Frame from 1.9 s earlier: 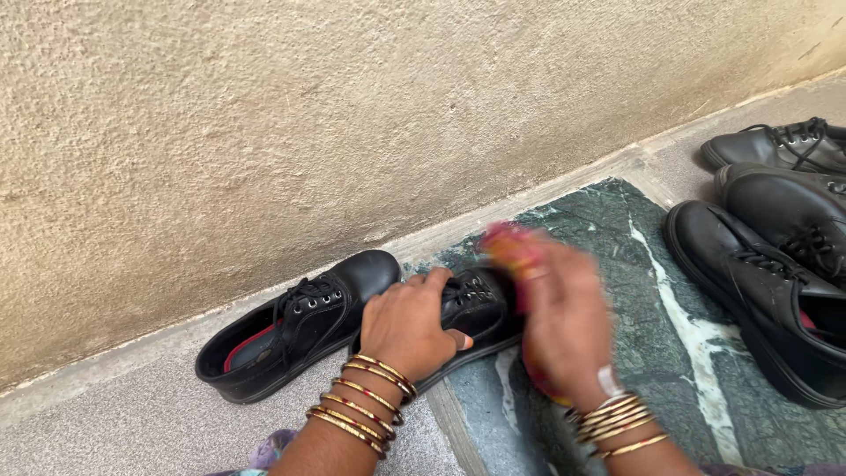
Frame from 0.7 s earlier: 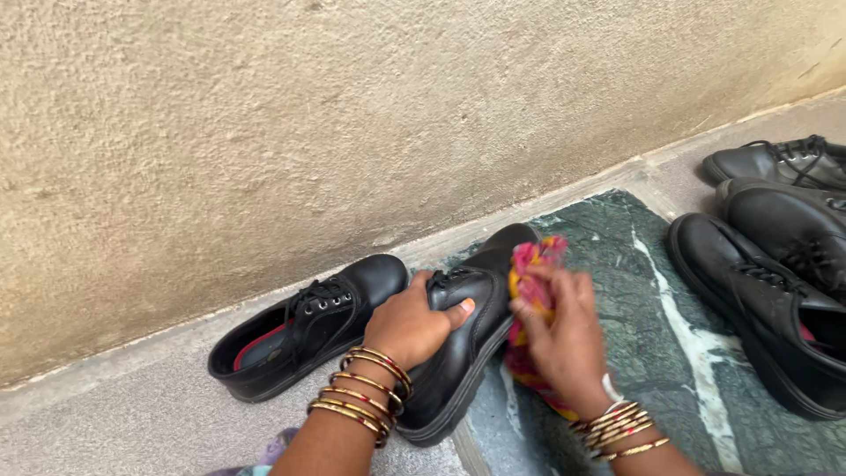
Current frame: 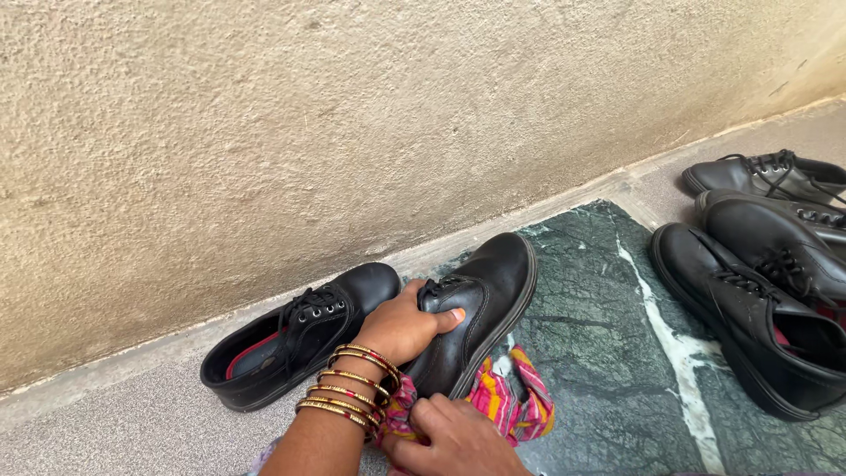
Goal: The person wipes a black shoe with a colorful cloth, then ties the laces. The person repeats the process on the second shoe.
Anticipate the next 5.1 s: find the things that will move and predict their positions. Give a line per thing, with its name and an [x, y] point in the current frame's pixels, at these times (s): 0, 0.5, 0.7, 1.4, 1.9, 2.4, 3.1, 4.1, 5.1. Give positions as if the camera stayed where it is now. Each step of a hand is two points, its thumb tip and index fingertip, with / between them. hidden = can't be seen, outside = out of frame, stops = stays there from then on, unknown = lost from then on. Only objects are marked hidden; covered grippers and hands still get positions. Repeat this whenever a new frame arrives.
black lace-up shoe: [463, 336] [464, 321] [462, 341] [461, 320] [459, 327] [475, 339] [476, 366] [447, 353] [457, 335]
pink and yellow patterned cloth: [489, 403] [458, 361] [508, 366] [487, 358] [485, 396] [541, 357] [611, 342] [514, 386] [506, 428]
left hand: [458, 320]/[415, 280] [449, 324]/[428, 282] [460, 321]/[424, 280] [452, 312]/[413, 279] [448, 309]/[412, 277] [469, 331]/[447, 290] [447, 396]/[443, 282] [441, 300]/[414, 319] [454, 326]/[420, 292]
right hand: [399, 475]/[393, 448] [447, 377]/[458, 347] [514, 331]/[526, 321] [450, 390]/[458, 361] [416, 449]/[407, 431] [561, 313]/[570, 306] [536, 317]/[530, 307] [505, 341]/[500, 360] [399, 461]/[407, 447]

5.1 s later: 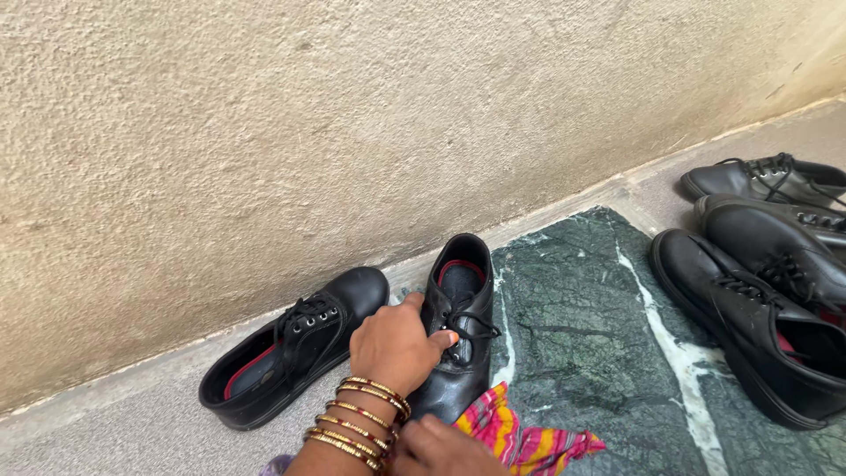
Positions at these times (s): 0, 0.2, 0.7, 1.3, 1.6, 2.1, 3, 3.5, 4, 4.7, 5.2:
black lace-up shoe: [457, 346] [458, 347] [454, 356] [470, 356] [448, 369] [456, 359] [456, 370] [479, 376] [482, 368] [464, 378] [464, 369]
pink and yellow patterned cloth: [509, 439] [510, 431] [498, 406] [506, 449] [486, 401] [457, 385] [480, 398] [533, 373] [513, 387] [501, 373] [507, 432]
left hand: [454, 337]/[419, 303] [452, 342]/[422, 311] [453, 337]/[420, 299] [458, 346]/[444, 307] [457, 345]/[443, 305] [449, 338]/[441, 305] [453, 304]/[431, 292] [489, 318]/[480, 297] [492, 387]/[473, 313] [476, 365]/[450, 303] [473, 327]/[455, 300]
right hand: [401, 475]/[409, 460] [445, 463]/[442, 454] [493, 381]/[506, 350] [417, 467]/[412, 449] [516, 380]/[506, 357] [454, 398]/[460, 369] [495, 369]/[498, 346] [571, 331]/[575, 321] [515, 336]/[526, 319] [490, 351]/[498, 313] [503, 364]/[499, 374]

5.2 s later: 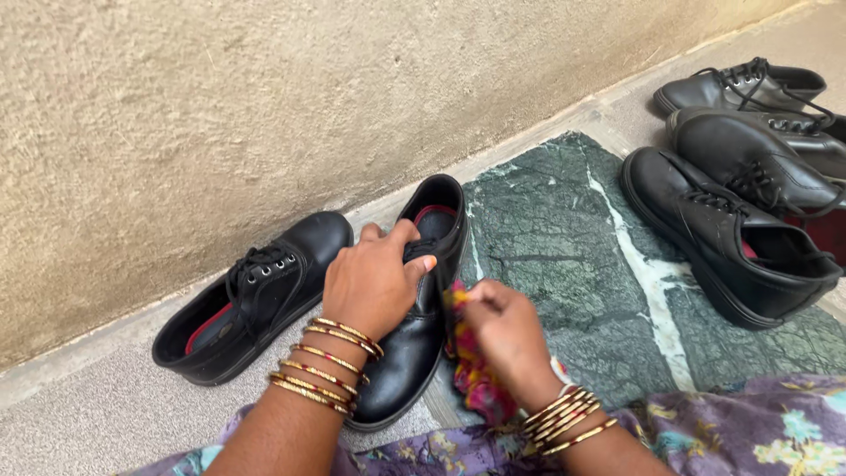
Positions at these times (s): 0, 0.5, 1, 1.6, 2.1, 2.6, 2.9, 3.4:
pink and yellow patterned cloth: [473, 364] [529, 312] [527, 313] [500, 314] [502, 313] [503, 311] [501, 312] [497, 313]
left hand: [432, 262]/[412, 235] [447, 302]/[455, 268] [364, 206]/[359, 202] [445, 274]/[441, 247] [438, 282]/[424, 244] [445, 301]/[439, 272] [439, 252]/[420, 248] [424, 243]/[401, 219]
right hand: [467, 298]/[464, 308] [567, 260]/[563, 254] [561, 261]/[556, 252] [534, 244]/[508, 246] [536, 243]/[520, 246] [543, 242]/[526, 245] [543, 242]/[528, 246] [533, 242]/[515, 252]

